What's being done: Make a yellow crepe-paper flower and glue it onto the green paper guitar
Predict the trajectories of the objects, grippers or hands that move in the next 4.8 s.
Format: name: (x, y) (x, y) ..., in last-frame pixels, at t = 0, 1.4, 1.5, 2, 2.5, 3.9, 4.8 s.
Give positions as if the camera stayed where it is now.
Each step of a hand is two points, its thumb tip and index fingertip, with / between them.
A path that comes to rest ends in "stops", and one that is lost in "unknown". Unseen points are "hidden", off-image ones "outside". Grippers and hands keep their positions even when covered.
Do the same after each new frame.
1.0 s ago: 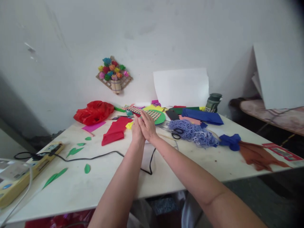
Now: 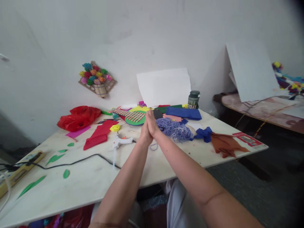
left hand: (149, 116)/(152, 111) (139, 121)/(138, 128) (139, 122)/(138, 127) (138, 124)/(138, 125) (133, 123)/(132, 122) (137, 125)/(136, 120) (136, 126)/(134, 122)
right hand: (146, 113)/(147, 107) (156, 121)/(158, 121) (158, 124)/(160, 124) (157, 115)/(161, 113) (153, 118)/(159, 112) (162, 120)/(161, 116) (160, 122)/(160, 120)

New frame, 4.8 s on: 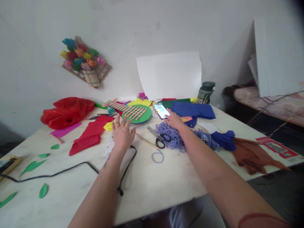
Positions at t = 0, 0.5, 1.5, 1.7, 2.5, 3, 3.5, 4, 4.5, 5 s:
left hand: (135, 127)/(133, 120) (137, 127)/(135, 120) (135, 126)/(136, 130) (133, 125)/(135, 130) (128, 122)/(127, 124) (127, 121)/(129, 124) (127, 121)/(129, 123) (105, 119)/(112, 122) (90, 120)/(97, 124) (99, 119)/(102, 123)
right hand: (164, 119)/(164, 116) (169, 115)/(168, 111) (152, 104)/(150, 109) (140, 110)/(141, 115) (128, 120)/(129, 121) (126, 120)/(127, 123) (126, 118)/(126, 126) (151, 112)/(150, 112) (143, 120)/(143, 120) unknown

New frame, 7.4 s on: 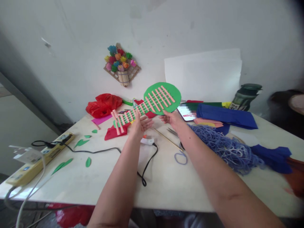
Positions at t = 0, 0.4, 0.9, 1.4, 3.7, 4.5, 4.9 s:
green paper guitar: (150, 104) (154, 109) (148, 104) (131, 102) (105, 116) (109, 115) (109, 115)
white hot glue gun: (145, 141) (145, 141) (145, 141) (145, 141) (155, 116) (137, 128) (135, 130)
left hand: (138, 111)/(147, 117) (137, 110)/(136, 113) (140, 113)/(139, 116) (131, 108)/(131, 112) (105, 120)/(119, 118) (113, 120)/(124, 119) (111, 121)/(123, 120)
right hand: (162, 110)/(162, 113) (168, 112)/(169, 114) (165, 104)/(164, 110) (143, 122)/(142, 125) (161, 120)/(160, 118) (142, 133)/(148, 133) (142, 136)/(148, 134)

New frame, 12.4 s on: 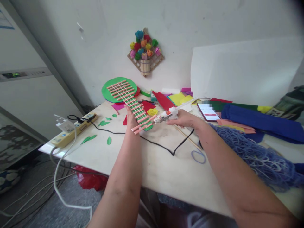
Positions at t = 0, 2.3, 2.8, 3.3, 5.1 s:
yellow crepe-paper flower: (152, 112) hidden (150, 113) (151, 111) (148, 124)
white hot glue gun: (169, 115) (162, 127) stops
left hand: (126, 105)/(138, 105) (125, 103)/(138, 103) (126, 103)/(137, 104) (124, 103)/(136, 103) (133, 103)/(142, 104)

